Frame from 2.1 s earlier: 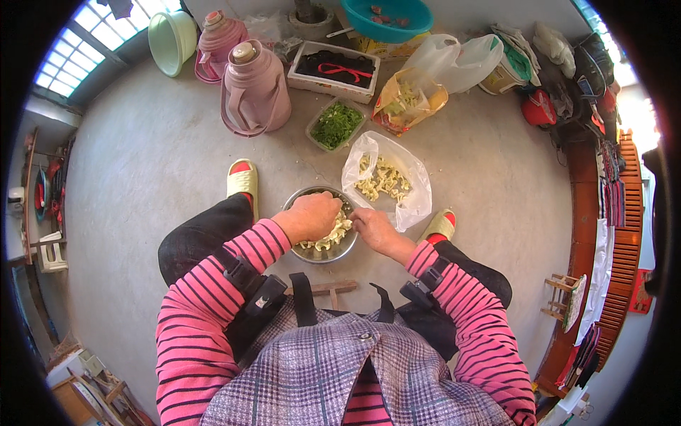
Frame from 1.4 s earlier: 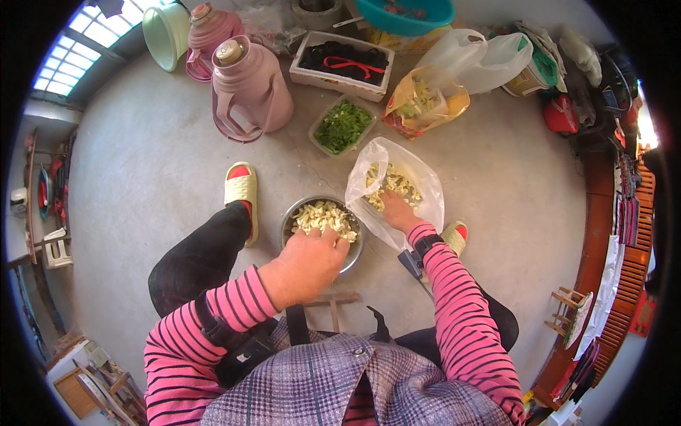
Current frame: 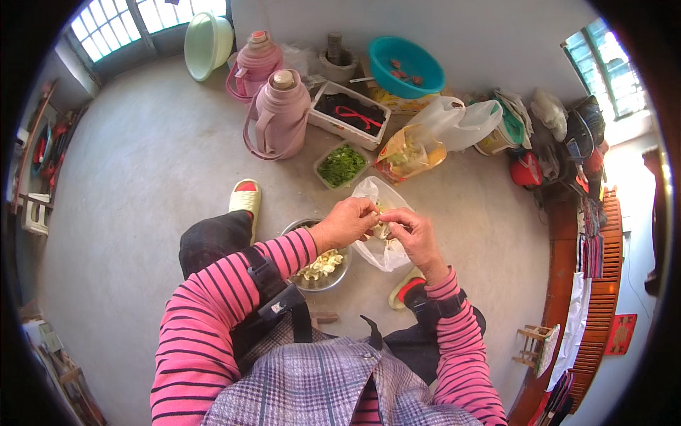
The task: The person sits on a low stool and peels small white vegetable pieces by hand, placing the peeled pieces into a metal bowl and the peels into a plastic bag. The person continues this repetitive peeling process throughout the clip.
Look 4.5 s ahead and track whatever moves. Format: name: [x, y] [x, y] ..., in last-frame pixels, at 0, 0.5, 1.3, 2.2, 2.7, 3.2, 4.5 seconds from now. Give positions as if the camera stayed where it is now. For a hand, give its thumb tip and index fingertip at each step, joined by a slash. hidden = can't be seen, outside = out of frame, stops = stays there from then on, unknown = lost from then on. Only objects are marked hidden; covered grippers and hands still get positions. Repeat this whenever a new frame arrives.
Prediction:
left hand: [378, 218]/[377, 219] [378, 211]/[377, 211] [379, 214]/[378, 214] [381, 213]/[381, 218] [382, 228]/[379, 228] [383, 228]/[382, 227] [387, 216]/[390, 218]
right hand: [391, 224]/[382, 219] [393, 217]/[390, 208] [393, 221]/[391, 213] [393, 222]/[397, 221] [388, 229]/[393, 229] [391, 230]/[396, 230] [400, 221]/[402, 225]

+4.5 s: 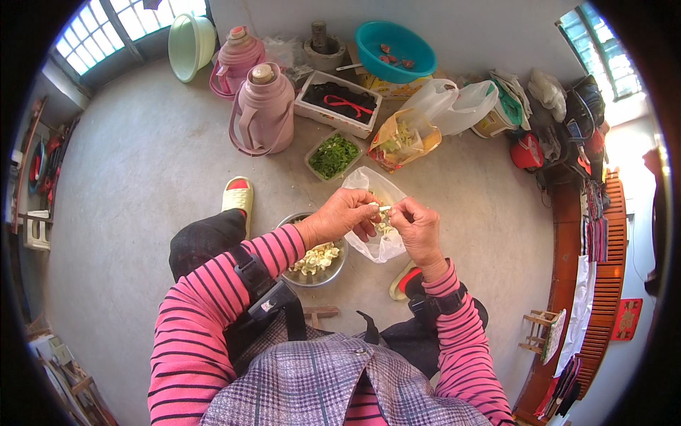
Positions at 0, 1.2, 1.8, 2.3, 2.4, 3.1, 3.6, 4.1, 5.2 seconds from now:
translucent white plastic bag of cauliflower pieces: [378, 220] [378, 220] [378, 220] [378, 220] [378, 220] [378, 220] [378, 220] [370, 210] [379, 199]
small white cauliflower floret: [380, 209] [377, 209] [360, 214] [327, 235] [327, 240] hidden hidden hidden hidden
thin strip of cauliflower peel: hidden hidden [393, 206] [403, 208] [400, 210] [433, 135] hidden hidden hidden
left hand: [377, 208]/[382, 210] [373, 203]/[384, 212] [358, 215]/[364, 211] [323, 240]/[328, 235] [323, 242]/[326, 236] [337, 246]/[336, 238] [341, 256]/[336, 247] [340, 262]/[336, 251] [340, 265]/[336, 255]

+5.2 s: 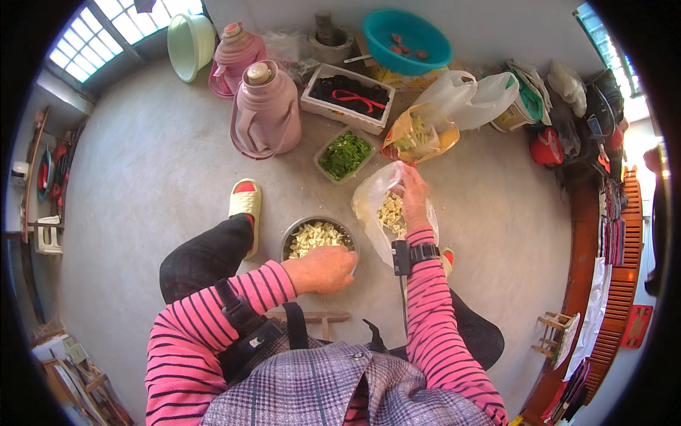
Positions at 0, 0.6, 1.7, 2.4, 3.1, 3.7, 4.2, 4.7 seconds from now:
left hand: [348, 278]/[344, 266] [347, 279]/[342, 265] [370, 193]/[373, 170] [358, 194]/[358, 191] [362, 200]/[364, 205] [348, 198]/[344, 190] [350, 230]/[353, 195] [349, 233]/[352, 204]
right hand: [403, 173]/[399, 169] [357, 207]/[363, 193] [410, 207]/[417, 189] [409, 211]/[413, 197] [412, 204]/[413, 209] [403, 202]/[407, 194] [398, 251]/[405, 217] [407, 250]/[402, 241]

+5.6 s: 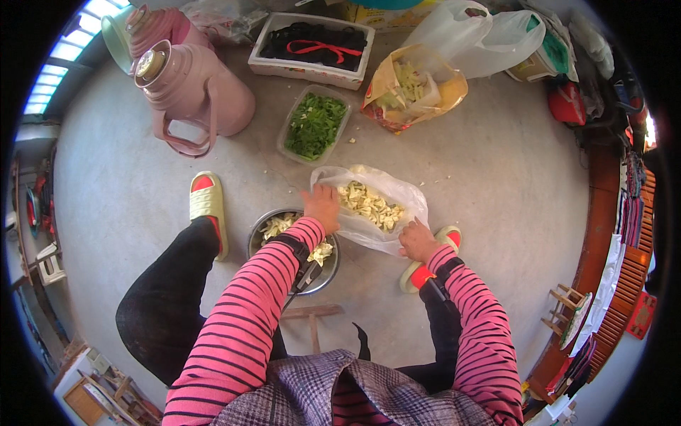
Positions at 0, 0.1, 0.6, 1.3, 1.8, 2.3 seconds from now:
translucent white plastic bag of cauliflower pieces: [371, 208] [372, 209] [370, 204] [365, 253] stops
small white cauliflower floret: hidden hidden hidden [377, 209] [344, 282] [353, 277]
left hand: [335, 223]/[330, 189] [334, 220]/[331, 189] [334, 216]/[329, 194] [343, 229]/[342, 220] [330, 283]/[342, 270] [343, 271]/[346, 263]
right hand: [399, 251]/[406, 241] [399, 247]/[404, 238] [390, 222]/[390, 220] [387, 214]/[385, 207] [368, 298]/[361, 287] [362, 276]/[360, 262]

